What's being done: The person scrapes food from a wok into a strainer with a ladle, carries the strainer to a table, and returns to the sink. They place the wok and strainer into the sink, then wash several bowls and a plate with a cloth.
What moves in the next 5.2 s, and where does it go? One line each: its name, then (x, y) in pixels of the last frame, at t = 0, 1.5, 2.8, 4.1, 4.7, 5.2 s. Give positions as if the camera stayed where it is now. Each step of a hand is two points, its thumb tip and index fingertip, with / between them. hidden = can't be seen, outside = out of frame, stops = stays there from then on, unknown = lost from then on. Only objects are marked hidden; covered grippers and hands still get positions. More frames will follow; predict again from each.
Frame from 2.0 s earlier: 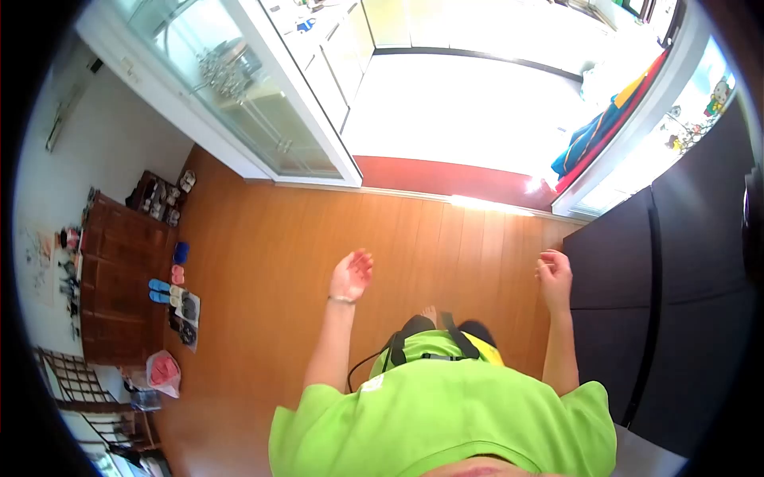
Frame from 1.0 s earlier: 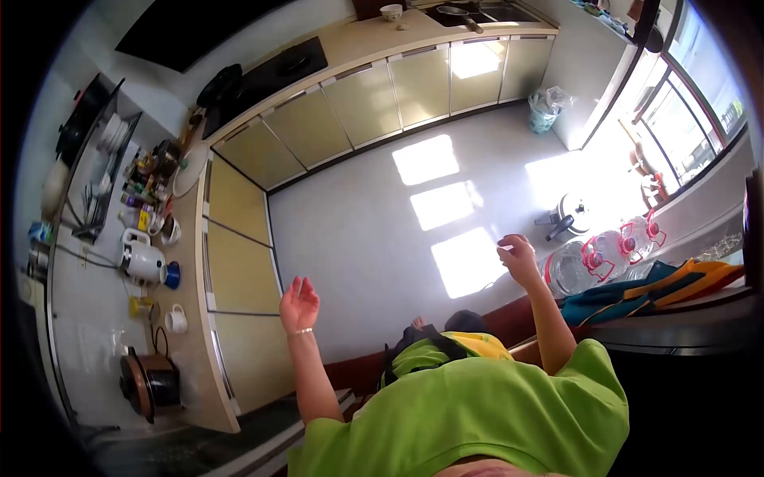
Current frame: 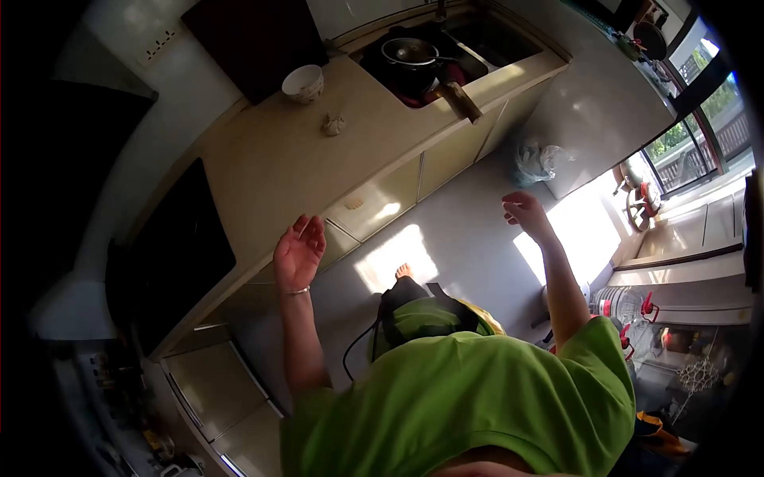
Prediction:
round steel strainer bowl: (409, 51) (414, 41) (377, 16) (371, 27) stops
long-handled steel ladle: (432, 57) (426, 40) (433, 36) (428, 18) (442, 24) (437, 24)
left hand: (292, 230)/(307, 219) (398, 55)/(392, 65) (353, 36)/(354, 40) (352, 51)/(355, 58) (359, 48)/(359, 56) (359, 49)/(358, 58)
right hand: (505, 207)/(503, 203) (439, 61)/(440, 62) (446, 53)/(443, 54) (449, 35)/(439, 32) (462, 49)/(466, 55) (462, 45)/(451, 48)

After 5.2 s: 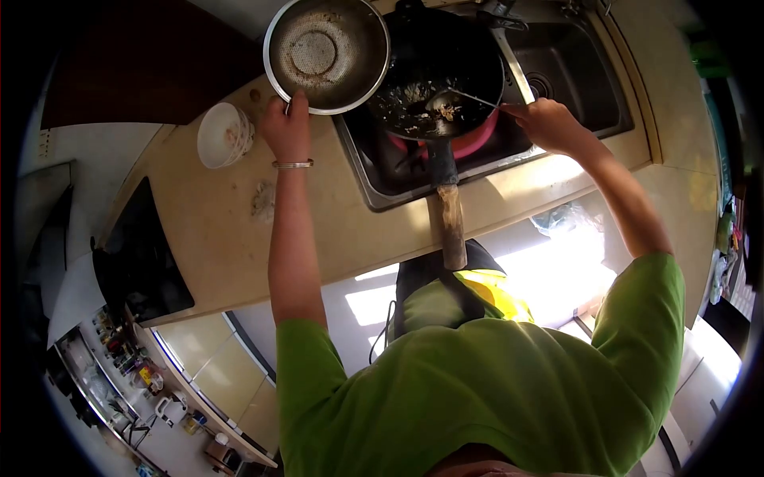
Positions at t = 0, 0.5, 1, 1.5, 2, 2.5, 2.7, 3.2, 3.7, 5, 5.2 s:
round steel strainer bowl: (325, 54) (324, 55) (325, 58) (331, 60) (342, 56) (346, 53) (340, 51) (365, 43) (403, 47) (388, 46) (397, 42)
long-handled steel ladle: (477, 99) (459, 90) (433, 71) (481, 90) (498, 77) (471, 55) (447, 79) (476, 61) (440, 58) (475, 90) (461, 91)
left hand: (301, 93)/(299, 110) (301, 95)/(301, 109) (313, 105)/(317, 110) (318, 106)/(319, 110) (327, 98)/(325, 115) (326, 99)/(326, 113) (318, 101)/(323, 109) (358, 81)/(357, 97) (410, 100)/(399, 111) (349, 74)/(347, 101) (363, 75)/(351, 101)
right hand: (521, 115)/(499, 105) (503, 101)/(482, 92) (470, 80)/(451, 74) (518, 85)/(499, 82) (538, 78)/(520, 73) (511, 71)/(492, 65) (492, 86)/(470, 79) (513, 118)/(494, 93) (440, 90)/(437, 89) (516, 122)/(498, 99) (515, 125)/(492, 103)

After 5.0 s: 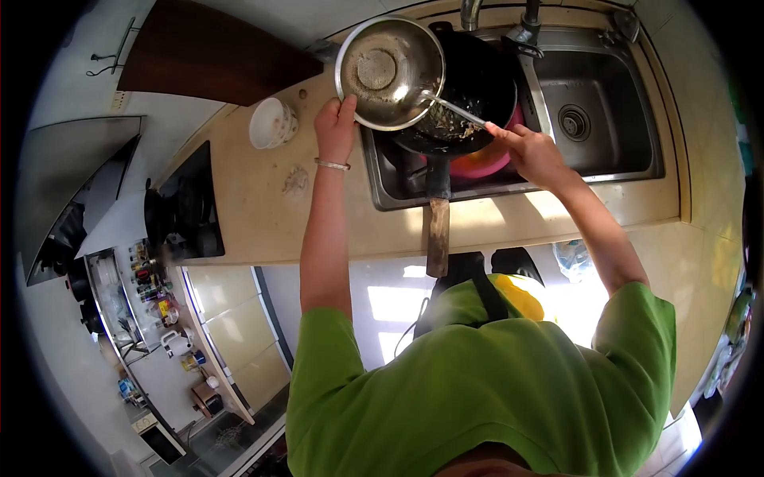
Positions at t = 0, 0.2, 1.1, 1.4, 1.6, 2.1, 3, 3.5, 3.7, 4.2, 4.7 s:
round steel strainer bowl: (388, 73) (397, 69) (446, 71) (446, 71) (430, 74) (399, 64) (350, 88) (360, 82) (364, 82) (364, 76) (357, 82)
long-handled steel ladle: (463, 114) (447, 115) (485, 120) (485, 117) (505, 134) (498, 107) (474, 111) (486, 108) (506, 116) (493, 127) (517, 108)
left hand: (353, 95)/(352, 115) (365, 96)/(356, 115) (430, 109)/(414, 119) (430, 109)/(415, 118) (420, 107)/(406, 117) (396, 96)/(384, 111) (321, 112)/(334, 129) (328, 107)/(342, 120) (334, 105)/(348, 120) (336, 102)/(348, 118) (371, 126)/(373, 129)
right hand: (503, 148)/(483, 124) (499, 150)/(475, 127) (530, 165)/(516, 140) (528, 156)/(512, 134) (541, 168)/(525, 147) (530, 134)/(515, 116) (520, 122)/(499, 115) (527, 114)/(509, 109) (549, 122)/(528, 118) (547, 129)/(523, 125) (553, 143)/(540, 123)

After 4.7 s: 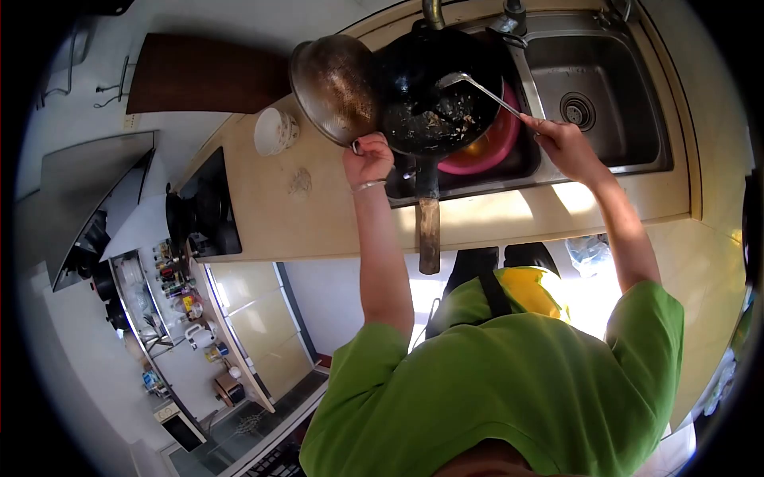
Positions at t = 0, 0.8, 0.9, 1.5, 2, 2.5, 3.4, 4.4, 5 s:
round steel strainer bowl: (338, 89) (352, 89) (348, 91) (342, 103) (337, 109) (333, 117) (312, 153) stops
long-handled steel ladle: (497, 100) (458, 102) (457, 113) (457, 59) (457, 100) (474, 91) (448, 95) (438, 113) (463, 125)
left hand: (355, 130)/(356, 133) (372, 131)/(368, 138) (372, 130)/(368, 137) (333, 146)/(337, 153) (321, 155)/(329, 158) (312, 158)/(323, 159) (286, 184)/(296, 197) stops
right hand: (539, 135)/(523, 115) (522, 150)/(500, 124) (518, 154)/(496, 131) (481, 71)/(496, 78) (497, 99)/(479, 96) (501, 94)/(503, 93) (473, 94)/(480, 102) (465, 110)/(461, 114) (485, 127)/(478, 124)

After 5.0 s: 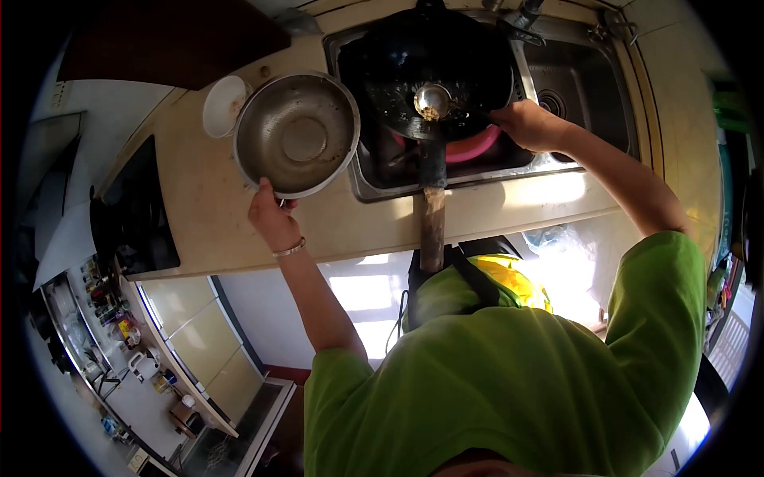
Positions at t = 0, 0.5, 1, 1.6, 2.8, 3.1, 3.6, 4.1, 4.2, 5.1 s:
round steel strainer bowl: (296, 135) (288, 143) (291, 145) (299, 147) (304, 160) (303, 158) (314, 152) (309, 248) (297, 274) (282, 459)
long-handled steel ladle: (477, 112) (456, 99) (467, 123) (503, 90) (508, 76) (507, 83) (489, 86) (373, 243) (352, 271) (272, 457)
left hand: (261, 178)/(276, 189) (256, 189)/(271, 199) (260, 190)/(274, 200) (268, 195)/(283, 208) (268, 201)/(282, 221) (266, 199)/(281, 220) (279, 187)/(293, 206) (290, 284)/(309, 291) (286, 307)/(305, 310) (296, 466)/(297, 461)
right hand: (505, 117)/(492, 113) (479, 112)/(471, 110) (504, 123)/(491, 123) (534, 81)/(514, 76) (541, 62)/(529, 70) (541, 65)/(530, 75) (532, 81)/(520, 89) (424, 235)/(403, 228) (398, 266)/(379, 255) (265, 456)/(269, 453)

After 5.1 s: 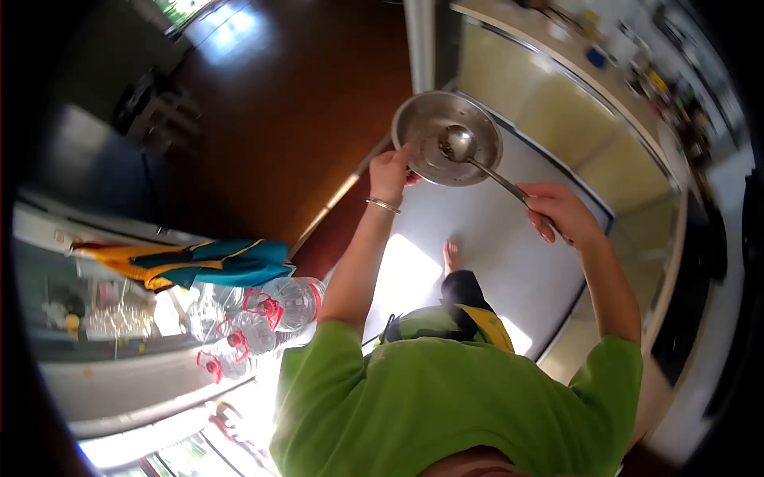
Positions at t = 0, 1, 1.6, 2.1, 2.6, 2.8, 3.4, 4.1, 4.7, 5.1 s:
round steel strainer bowl: (446, 138) (223, 56) (179, 71) (190, 46) (187, 49) (184, 51) (181, 50) (180, 47) (183, 43) (192, 42)
long-handled steel ladle: (501, 181) (235, 37) (186, 53) (196, 27) (196, 30) (194, 36) (197, 38) (197, 37) (191, 35) (199, 33)
left hand: (406, 143)/(414, 158) (210, 72)/(216, 74) (176, 79)/(179, 80) (186, 53)/(188, 54) (182, 55)/(184, 55) (179, 56)/(182, 56) (177, 54)/(180, 54) (176, 51)/(179, 51) (181, 47)/(185, 47) (198, 41)/(203, 39)
right hand: (530, 200)/(514, 190) (246, 28)/(244, 35) (192, 45)/(192, 49) (202, 23)/(202, 25) (201, 29)/(200, 31) (201, 34)/(197, 34) (206, 35)/(202, 36) (205, 35)/(200, 36) (195, 30)/(194, 35) (205, 27)/(200, 34)

